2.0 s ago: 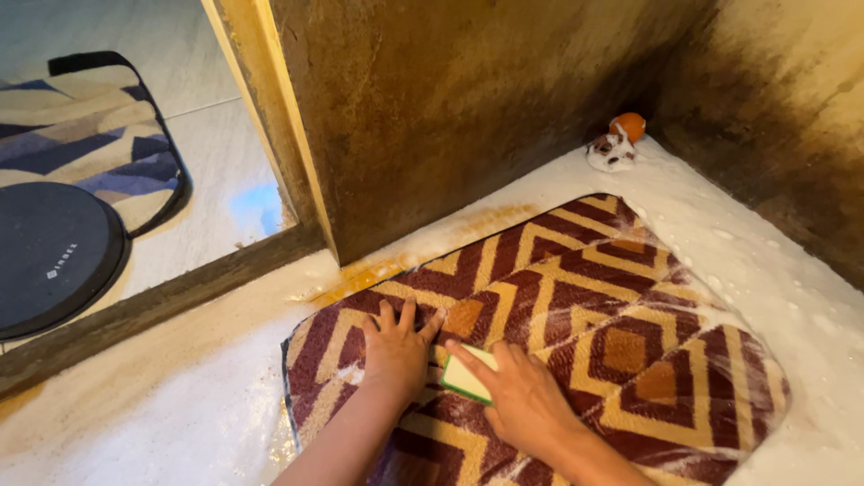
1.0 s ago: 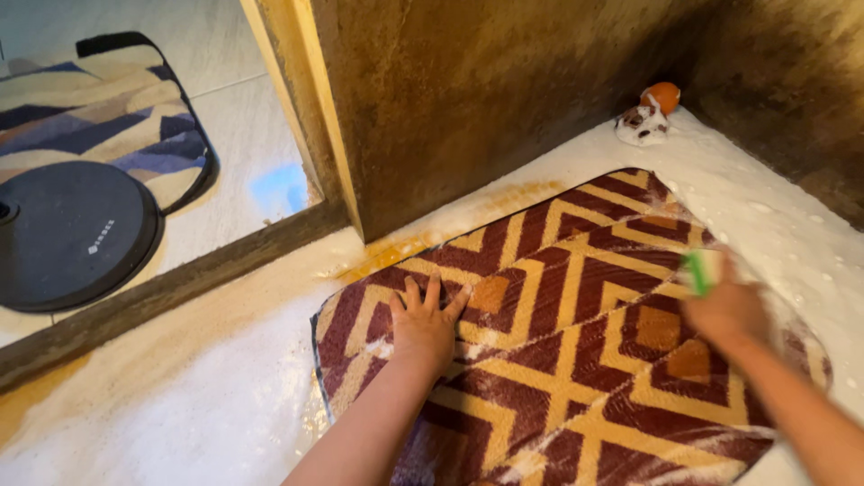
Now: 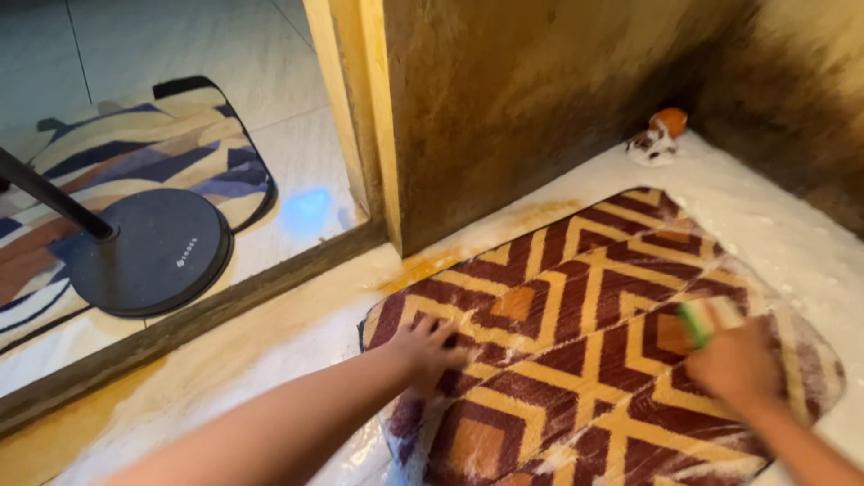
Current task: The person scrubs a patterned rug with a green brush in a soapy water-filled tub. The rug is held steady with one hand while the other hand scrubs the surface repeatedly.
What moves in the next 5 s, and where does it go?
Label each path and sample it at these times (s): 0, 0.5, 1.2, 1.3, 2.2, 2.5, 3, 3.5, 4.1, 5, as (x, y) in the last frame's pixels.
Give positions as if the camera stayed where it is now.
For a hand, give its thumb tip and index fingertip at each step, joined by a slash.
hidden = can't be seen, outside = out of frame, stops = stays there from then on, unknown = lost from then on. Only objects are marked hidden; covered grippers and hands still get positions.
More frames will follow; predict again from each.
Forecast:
green and cream scrub brush: (707, 321) (600, 322) (552, 322) (459, 402) (643, 376) (504, 457) (634, 391) (699, 422) (727, 434) (361, 431)
left hand: (435, 402)/(471, 356) (385, 423)/(425, 390) (397, 422)/(442, 374) (397, 420)/(441, 362) (414, 425)/(453, 359) (472, 413)/(481, 340) (468, 418)/(489, 336) (467, 419)/(506, 343) (467, 417)/(501, 344) (380, 323)/(397, 312)
right hand: (684, 366)/(702, 321) (581, 363)/(589, 340) (545, 360)/(556, 303) (485, 407)/(489, 353) (626, 412)/(636, 354) outside/(562, 427) (649, 441)/(661, 381) (677, 450)/(691, 372) (693, 463)/(723, 408) (405, 422)/(410, 394)

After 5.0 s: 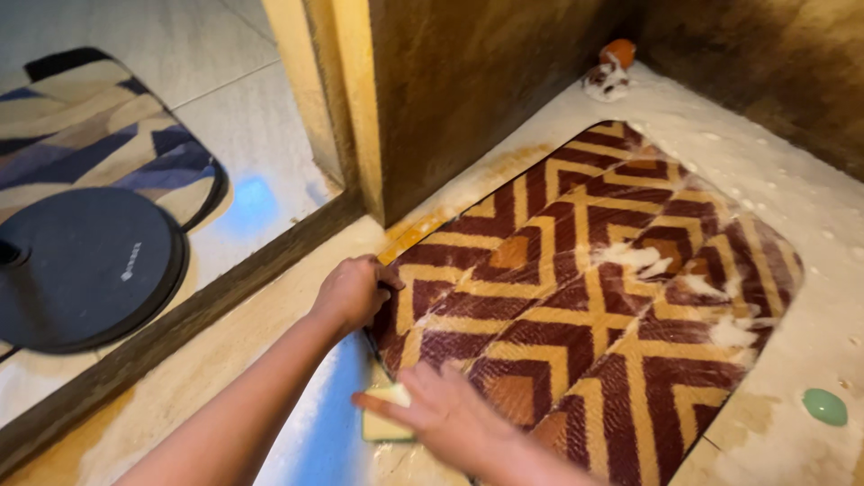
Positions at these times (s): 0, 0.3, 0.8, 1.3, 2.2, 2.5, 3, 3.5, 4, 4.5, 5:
green and cream scrub brush: (389, 413) (549, 231) (482, 240) (441, 249) (364, 319) (501, 195) (588, 185) (573, 234) (543, 343) (574, 358) (672, 302)
left hand: (383, 298)/(398, 284) (362, 293)/(387, 276) (370, 287)/(372, 278) (360, 233)/(366, 263) (341, 242)/(343, 231) (393, 260)/(399, 239) (423, 310)/(430, 270) (451, 312)/(437, 266) (514, 311)/(505, 253) (556, 302)/(540, 267) (546, 279)/(535, 252)
right hand: (433, 394)/(432, 365) (533, 260)/(548, 201) (474, 273)/(466, 235) (453, 278)/(451, 250) (390, 326)/(385, 296) (499, 231)/(511, 192) (594, 218)/(577, 162) (579, 271)/(577, 232) (583, 355)/(572, 316) (592, 344)/(601, 308) (671, 335)/(694, 292)

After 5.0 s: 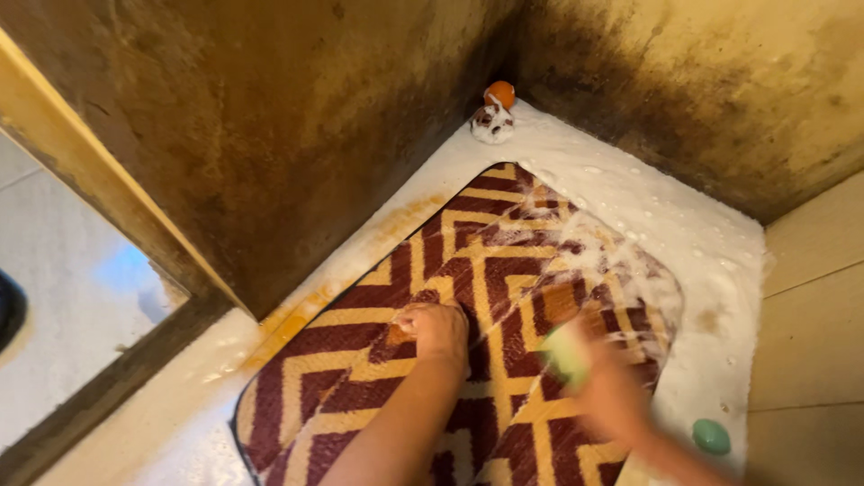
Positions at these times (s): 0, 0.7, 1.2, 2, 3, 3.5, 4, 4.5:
green and cream scrub brush: (570, 354) (496, 423) (594, 302) (454, 384) (604, 226) (442, 293) (384, 317) (387, 269)
left hand: (445, 348)/(432, 320) (455, 344)/(431, 312) (444, 392)/(437, 322) (419, 367)/(396, 316) (387, 384)/(393, 318) (395, 383)/(344, 306) (393, 377)/(350, 302) (389, 376)/(347, 300)
right hand: (572, 389)/(588, 341) (529, 428)/(500, 376) (600, 337)/(616, 304) (500, 388)/(470, 344) (582, 255)/(595, 205) (466, 317)/(439, 272) (419, 328)/(398, 285) (417, 284)/(395, 233)

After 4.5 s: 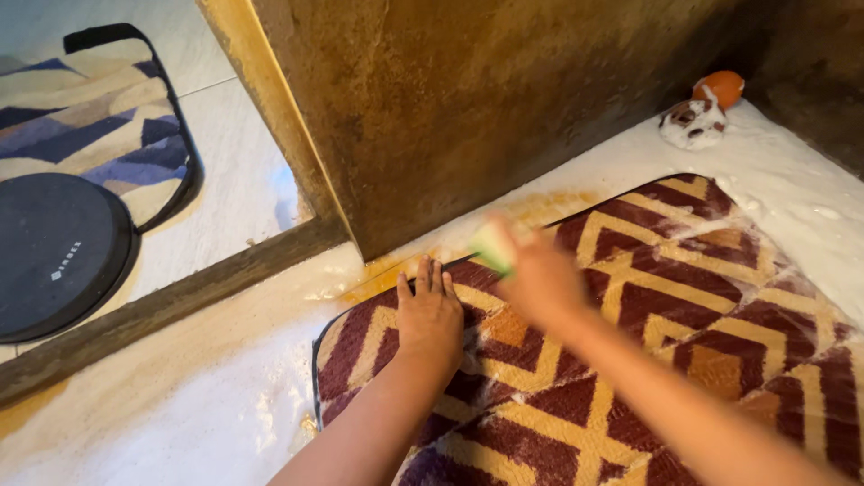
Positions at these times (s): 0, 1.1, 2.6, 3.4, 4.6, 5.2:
green and cream scrub brush: (495, 248) (685, 171) (553, 271) (795, 327) (768, 401) (758, 417)
left hand: (461, 361)/(444, 267) (455, 335)/(449, 264) (457, 353)/(441, 267) (447, 338)/(445, 272) (523, 405)/(496, 307) (522, 408)/(499, 307)
right hand: (523, 276)/(518, 211) (663, 201)/(696, 148) (585, 301)/(577, 236) (762, 364)/(816, 296) (748, 439)/(783, 389) (741, 462)/(768, 395)

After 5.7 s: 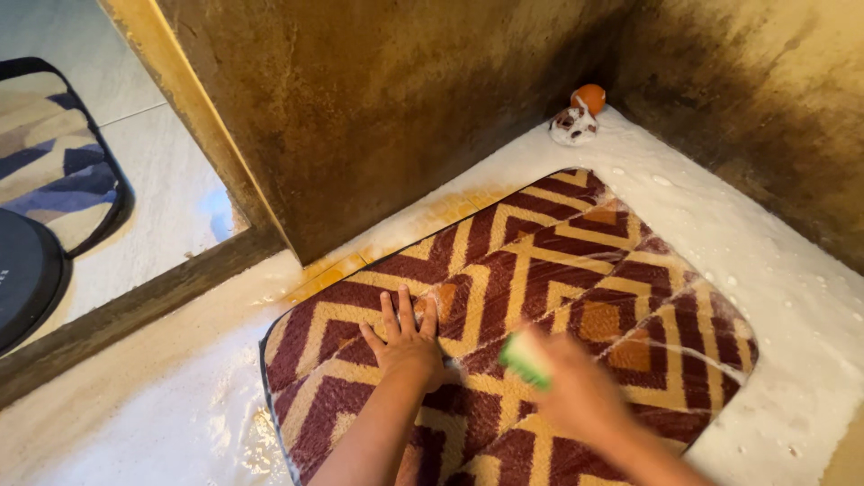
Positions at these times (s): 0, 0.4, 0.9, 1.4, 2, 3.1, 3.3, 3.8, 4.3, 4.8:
green and cream scrub brush: (528, 358) (634, 292) (639, 278) (551, 310) (458, 312) (320, 403) (528, 255) (403, 292) (391, 292) (472, 210)
left hand: (456, 375)/(429, 290) (464, 382)/(431, 296) (423, 427)/(409, 332) (357, 388)/(351, 320) (334, 363)/(349, 327) (337, 321)/(340, 323) (345, 349)/(337, 322) (314, 380)/(321, 307) (380, 351)/(351, 268) (382, 344)/(353, 263)
right hand: (556, 388)/(543, 328) (624, 337)/(646, 293) (623, 309)/(639, 245) (544, 353)/(548, 293) (466, 363)/(470, 312) (364, 409)/(363, 370) (511, 290)/(523, 226) (424, 321)/(422, 287) (423, 314)/(407, 268) (481, 243)/(487, 208)

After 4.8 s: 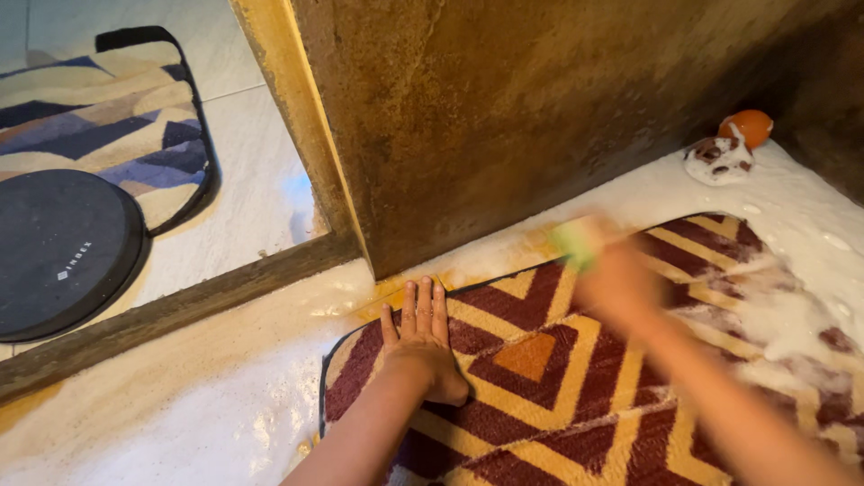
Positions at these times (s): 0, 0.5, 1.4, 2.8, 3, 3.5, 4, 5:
green and cream scrub brush: (579, 242) (707, 206) (517, 331) (636, 475) outside (806, 429) (617, 402) (791, 288)
left hand: (453, 386)/(433, 282) (452, 386)/(433, 279) (450, 383)/(431, 279) (564, 397)/(537, 326) (566, 397)/(540, 326) (568, 402)/(542, 328) (570, 404)/(543, 329) (560, 412)/(542, 324)
right hand: (584, 284)/(597, 242) (682, 233)/(722, 169) (548, 375)/(549, 320) outside/(663, 444) outside (789, 475)/(842, 405) (652, 449)/(644, 376) (760, 333)/(818, 285)

